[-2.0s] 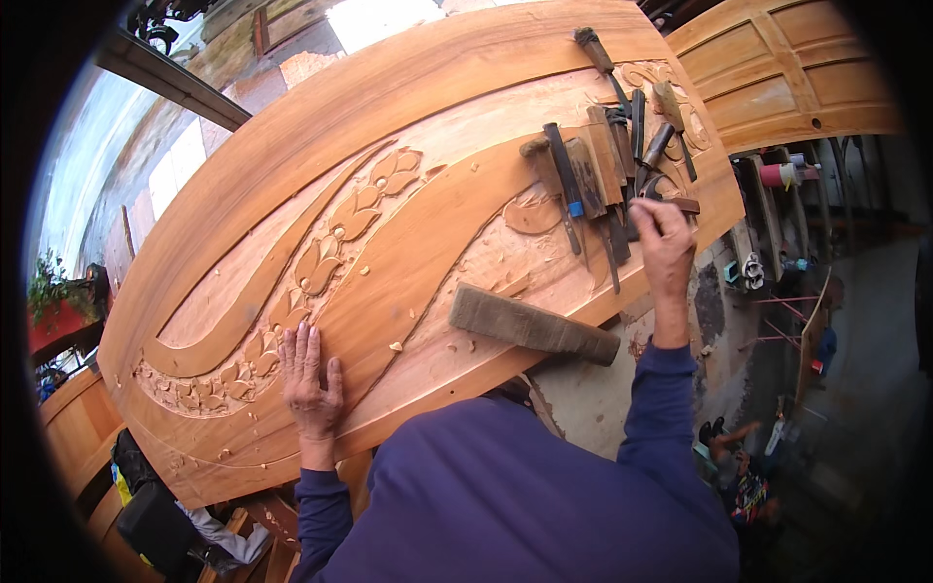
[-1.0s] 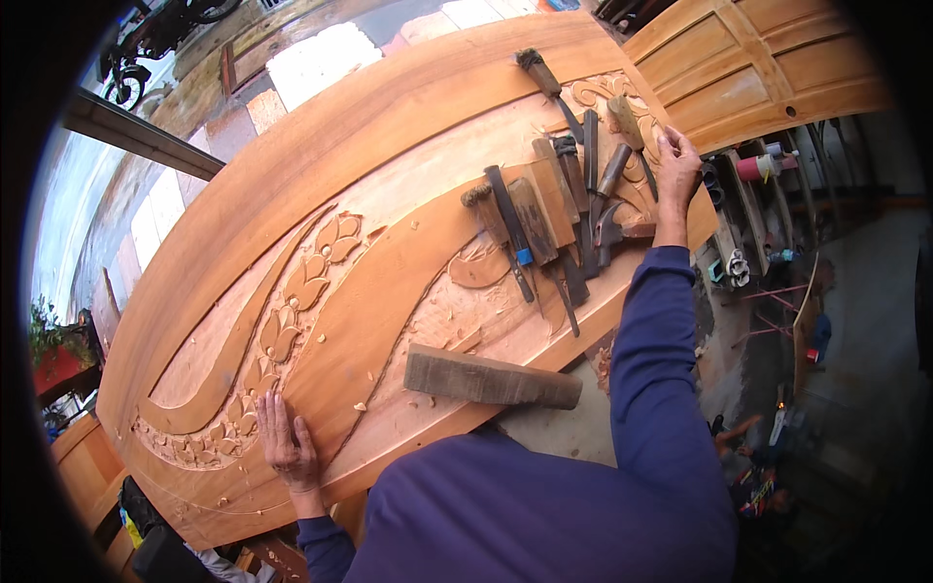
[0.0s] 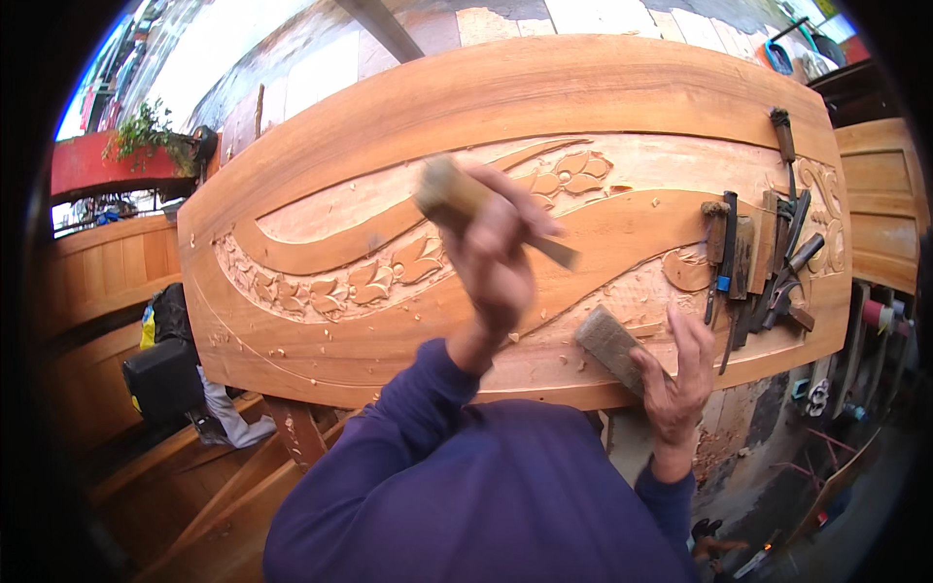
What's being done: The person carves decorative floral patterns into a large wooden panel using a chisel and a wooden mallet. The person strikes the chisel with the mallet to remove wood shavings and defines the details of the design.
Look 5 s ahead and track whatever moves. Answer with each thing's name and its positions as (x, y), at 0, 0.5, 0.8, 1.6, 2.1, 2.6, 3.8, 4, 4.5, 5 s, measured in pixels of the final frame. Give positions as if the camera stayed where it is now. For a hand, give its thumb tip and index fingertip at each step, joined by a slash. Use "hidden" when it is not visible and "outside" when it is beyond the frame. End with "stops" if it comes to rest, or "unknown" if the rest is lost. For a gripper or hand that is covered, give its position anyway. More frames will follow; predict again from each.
wooden-handled chisel: (481, 207) (452, 138) (452, 133) (453, 136) (470, 114) hidden (519, 101) (490, 145) (482, 139) (474, 132)
dark wooden block mallet: (630, 359) (626, 363) (626, 365) (692, 333) (872, 230) (524, 103) (664, 80) (879, 234) (543, 146) (917, 328)
left hand: (497, 213)/(497, 165) (423, 109)/(441, 102) (408, 115)/(442, 94) (426, 91)/(451, 103) (508, 70)/(506, 93) (535, 111)/(525, 103) (547, 94)/(532, 106) (531, 120)/(516, 130) (559, 133)/(549, 104) (519, 121)/(502, 127)
right hand: (632, 354)/(672, 312) (628, 396)/(670, 355) (632, 402)/(675, 368) (639, 380)/(669, 348) (893, 212)/(890, 158) (633, 130)/(553, 79) (661, 201)/(745, 96) (804, 170)/(860, 106) (633, 229)/(569, 142) (823, 287)/(907, 243)

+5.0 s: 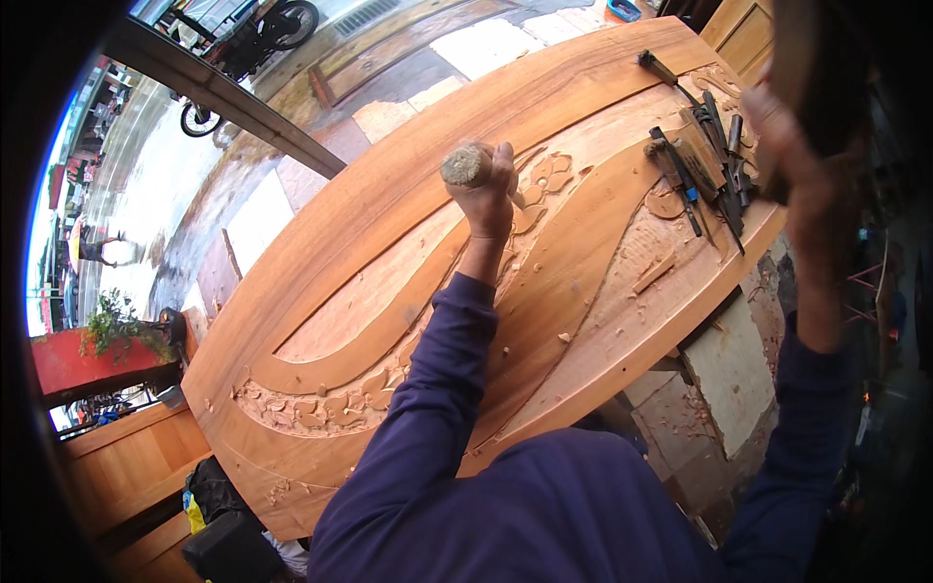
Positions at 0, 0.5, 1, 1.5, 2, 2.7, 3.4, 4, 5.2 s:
wooden-handled chisel: (474, 171) (513, 170) (538, 276) (468, 186) (473, 177) (474, 199) (514, 172) (521, 173) (539, 177)
dark wooden block mallet: (813, 80) (577, 103) (686, 184) (694, 225) (695, 230) (700, 231) (570, 123) (740, 169) (719, 133)
left hand: (507, 146)/(494, 157) (547, 148)/(537, 159) (586, 244)/(555, 241) (472, 171)/(447, 154) (475, 146)/(486, 160) (482, 171)/(483, 185) (543, 152)/(526, 153) (536, 156)/(528, 169) (572, 166)/(556, 170)
right hand: (758, 105)/(776, 50) (675, 144)/(630, 74) (688, 247)/(704, 203) (671, 298)/(677, 277) (678, 299)/(679, 284) (678, 297)/(682, 281) (667, 125)/(647, 75) (722, 250)/(737, 211) (708, 228)/(734, 168)

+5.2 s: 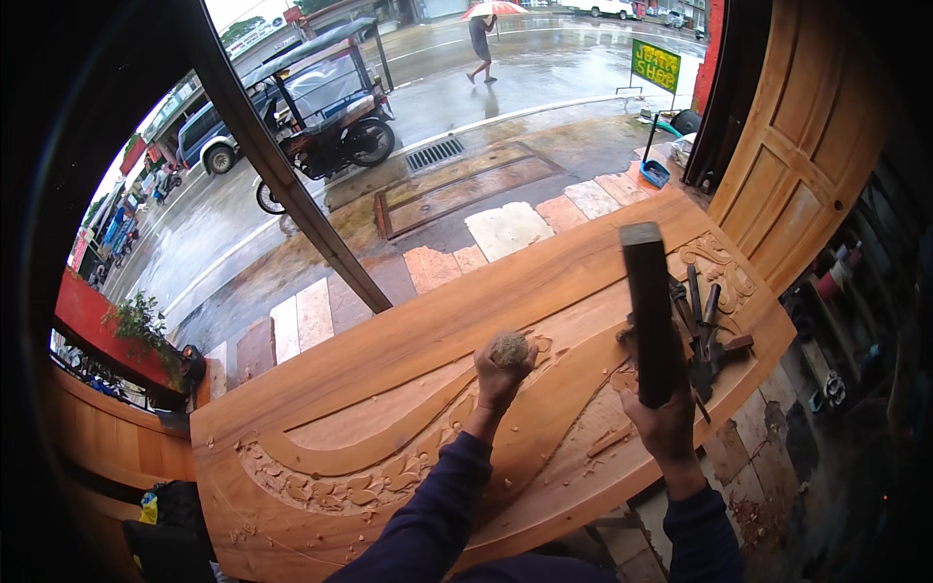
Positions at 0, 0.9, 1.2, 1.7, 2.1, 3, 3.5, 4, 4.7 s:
wooden-handled chisel: (509, 353) (493, 341) (501, 333) (514, 332) (464, 342) (511, 326) (532, 336) (403, 328) (392, 389)
dark wooden block mallet: (650, 313) (722, 363) (779, 327) (540, 318) (653, 345) (666, 302) (674, 271) (648, 373) (667, 404)
left hand: (537, 345)/(523, 348) (514, 331)/(508, 337) (524, 327)/(515, 336) (545, 334)/(538, 325) (485, 323)/(475, 328) (540, 327)/(530, 329) (559, 350)/(550, 341) (406, 314)/(411, 324) (395, 369)/(398, 386)
right hand: (636, 396)/(660, 343) (672, 443)/(691, 418) (728, 381)/(743, 354) (601, 363)/(575, 311) (665, 409)/(680, 345) unknown

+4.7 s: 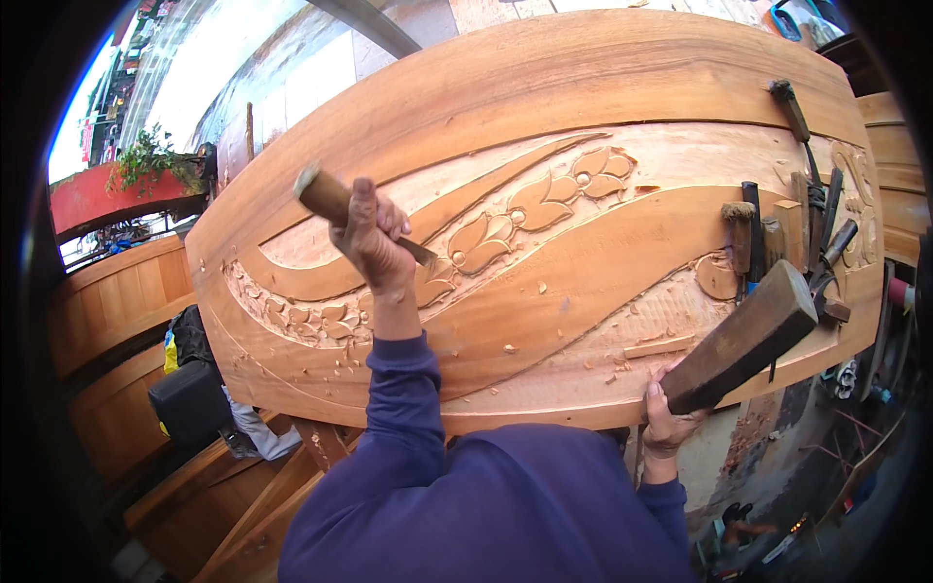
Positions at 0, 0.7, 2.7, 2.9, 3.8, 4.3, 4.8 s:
wooden-handled chisel: (353, 213) (416, 219) (640, 164) (633, 173) (598, 169) (432, 208) (529, 140)
dark wooden block mallet: (741, 340) (743, 330) (743, 334) (815, 433) (788, 332) (724, 339) (723, 332)
left hand: (355, 182)/(367, 202) (429, 223)/(441, 173) (679, 219)/(658, 205) (662, 208)/(643, 198) (638, 209)/(626, 194) (420, 191)/(442, 145) (518, 74)/(554, 100)
right hand: (655, 386)/(694, 358) (656, 377)/(705, 350) (683, 410)/(760, 413) (714, 449)/(769, 435) (705, 372)/(777, 388) (647, 388)/(686, 365) (654, 385)/(690, 359)

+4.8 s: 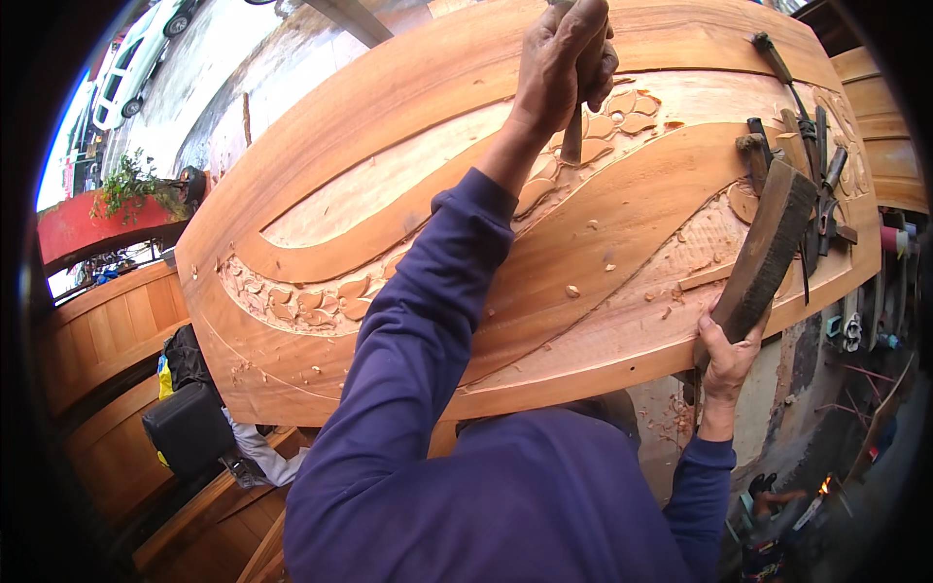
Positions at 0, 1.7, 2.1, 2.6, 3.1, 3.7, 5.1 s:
wooden-handled chisel: (582, 66) (530, 72) (563, 79) (509, 101) (514, 85) (539, 87) (475, 97)
dark wooden block mallet: (762, 252) (805, 138) hidden (700, 118) (889, 209) hidden (752, 247)
left hand: (577, 3)/(597, 35) (572, 50)/(558, 59) (608, 72)/(592, 81) (541, 82)/(526, 72) (552, 60)/(527, 61) (587, 74)/(566, 74) (443, 87)/(472, 58)
right hand: (709, 317)/(737, 287) (792, 252)/(854, 164) unknown

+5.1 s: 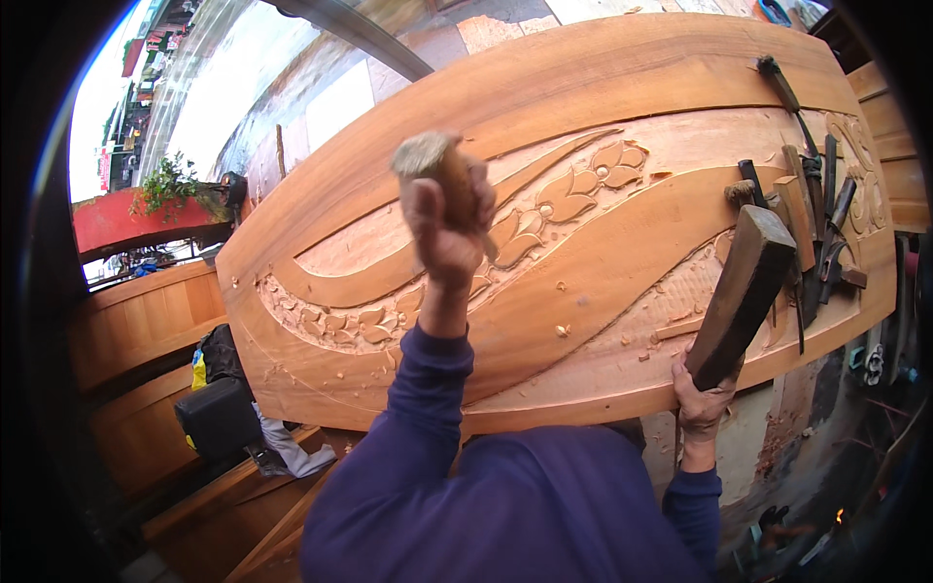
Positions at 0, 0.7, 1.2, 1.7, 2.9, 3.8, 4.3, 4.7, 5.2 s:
wooden-handled chisel: (449, 182) (510, 96) (526, 91) (544, 97) (536, 88) (435, 109) (554, 78) (553, 78) (574, 88)
dark wooden block mallet: (742, 296) (757, 300) (754, 296) hidden hidden (748, 329) (742, 316) (741, 317) (817, 311)
left hand: (414, 186)/(453, 136) (543, 76)/(540, 94) (563, 66)/(562, 82) (587, 90)/(573, 91) (580, 83)/(566, 88) (413, 126)/(474, 80) (573, 71)/(586, 72) (574, 72)/(582, 72) (621, 98)/(605, 99)

